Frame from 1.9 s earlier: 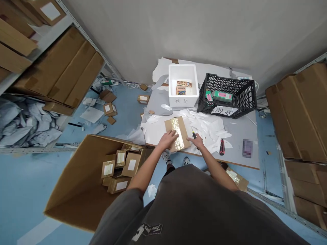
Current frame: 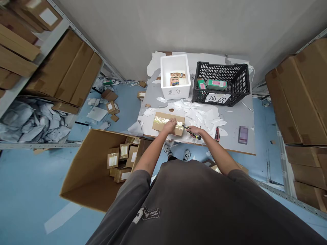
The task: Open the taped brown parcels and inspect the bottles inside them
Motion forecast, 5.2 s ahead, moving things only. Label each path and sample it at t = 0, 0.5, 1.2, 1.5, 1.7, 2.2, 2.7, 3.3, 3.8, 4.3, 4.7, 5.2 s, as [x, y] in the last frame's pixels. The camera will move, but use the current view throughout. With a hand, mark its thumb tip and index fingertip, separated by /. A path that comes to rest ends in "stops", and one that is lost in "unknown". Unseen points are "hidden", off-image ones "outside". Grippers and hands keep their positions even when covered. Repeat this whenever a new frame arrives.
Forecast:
taped brown cardboard parcel: [168, 124] [168, 124] [167, 124] [167, 123] [168, 123] [168, 125] [167, 125] [168, 125] [167, 125] [160, 120] [158, 119] [155, 119]
black and yellow utility knife: [194, 133] [191, 135] [193, 143] [195, 139] [190, 132] [190, 128] [198, 133] [194, 131] stops
left hand: [174, 137]/[177, 122] [173, 137]/[176, 125] [176, 130]/[177, 122] [177, 128]/[177, 116] [177, 126]/[177, 117] [177, 125]/[176, 119] [177, 125]/[175, 120] [177, 125]/[175, 119] [176, 123]/[174, 118] [158, 123]/[156, 117] [149, 119]/[149, 114] [154, 127]/[157, 122]
right hand: [183, 130]/[188, 131] [183, 131]/[187, 132] [185, 137]/[188, 139] [191, 133]/[190, 136] [187, 133]/[188, 132] [186, 129]/[187, 127] [197, 125]/[198, 127] [200, 126]/[200, 126] [180, 128]/[181, 125] [168, 111]/[170, 108] [161, 124]/[170, 116] [159, 124]/[167, 117]

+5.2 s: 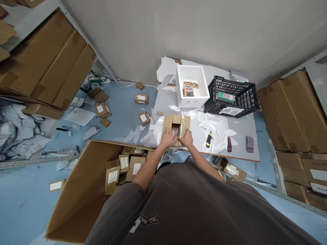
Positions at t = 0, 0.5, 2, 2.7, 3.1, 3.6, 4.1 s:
green and pink product box: hidden [181, 134] [176, 130] [178, 130] [197, 124] [206, 127] [204, 135]
cream bottle with metal lid: hidden hidden hidden hidden hidden [207, 121] [203, 134]
left hand: [176, 138]/[176, 132] [177, 144]/[177, 140] [176, 148]/[175, 145] [175, 146]/[173, 144] [169, 145]/[167, 144] [208, 130]/[201, 120] [206, 138]/[200, 131]
right hand: [180, 135]/[186, 127] [192, 135]/[192, 136] [173, 133]/[180, 128] [175, 126]/[182, 123] [197, 121]/[202, 116] [204, 128]/[205, 122] [203, 138]/[201, 130]

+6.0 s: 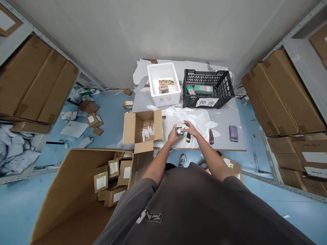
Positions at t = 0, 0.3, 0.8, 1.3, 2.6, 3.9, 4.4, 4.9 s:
green and pink product box: [181, 130] [178, 130] [178, 131] [179, 132] [177, 131] [190, 145] stops
cream bottle with metal lid: [180, 130] [179, 131] [180, 130] [180, 131] [183, 121] [186, 113] [187, 115] [187, 116]
right hand: [181, 130]/[183, 124] [179, 118]/[180, 124] [179, 131]/[182, 128] [177, 134]/[181, 130] [184, 116]/[190, 111] [185, 124]/[189, 105] stops

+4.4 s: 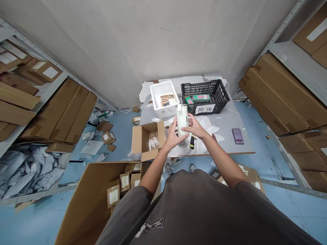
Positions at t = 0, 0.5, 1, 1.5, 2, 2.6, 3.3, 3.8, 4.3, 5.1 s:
green and pink product box: [181, 143] [181, 143] [181, 143] [181, 143] [181, 143] [181, 143] [181, 143] [178, 137] [179, 136] [179, 134]
cream bottle with metal lid: [182, 120] [182, 121] [183, 122] [182, 121] [183, 121] [183, 121] [185, 122] [175, 128] [177, 129] [180, 132]
left hand: [189, 135]/[175, 115] [188, 135]/[175, 117] [189, 136]/[176, 118] [188, 134]/[176, 118] [188, 135]/[176, 118] [188, 134]/[177, 117] [180, 127]/[173, 114] [177, 125]/[177, 117] [178, 128]/[178, 120] [182, 135]/[180, 128]
right hand: [181, 129]/[183, 112] [181, 130]/[185, 111] [182, 131]/[186, 112] [181, 131]/[186, 112] [181, 130]/[185, 114] [181, 130]/[184, 114] [183, 129]/[185, 115] [183, 136]/[181, 126] [181, 138]/[182, 132] [185, 134]/[183, 133]

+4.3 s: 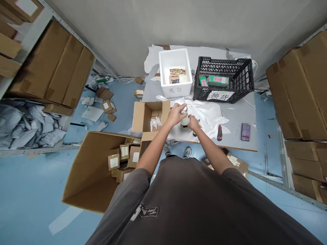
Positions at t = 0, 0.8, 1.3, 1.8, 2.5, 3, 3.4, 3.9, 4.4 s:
green and pink product box: [185, 123] [186, 122] [187, 124] [183, 125] [184, 123] [184, 124] [183, 120] [204, 101] [219, 70]
cream bottle with metal lid: [184, 115] [186, 118] [186, 123] [183, 123] hidden hidden hidden hidden hidden
left hand: [185, 114]/[187, 105] [188, 122]/[186, 114] [186, 126]/[185, 120] unknown
right hand: [185, 124]/[187, 118] [190, 121]/[188, 119] [189, 121]/[188, 119] [188, 123]/[188, 120] [188, 112]/[186, 115] [186, 129]/[187, 118] [183, 123]/[184, 117] [201, 103]/[205, 96] [223, 69]/[226, 67]

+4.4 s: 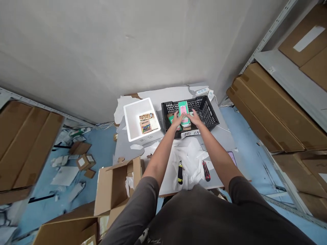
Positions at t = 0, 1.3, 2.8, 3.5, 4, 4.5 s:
taped brown cardboard parcel: [120, 186] [128, 185] outside hidden hidden hidden
green and pink product box: [184, 114] [194, 116] [194, 116] [194, 116] [194, 116] hidden
left hand: [184, 113]/[179, 111] [131, 210]/[131, 207] outside outside/[123, 234] outside outside
right hand: [185, 115]/[190, 109] [139, 207]/[136, 196] outside [168, 223]/[160, 209] outside outside

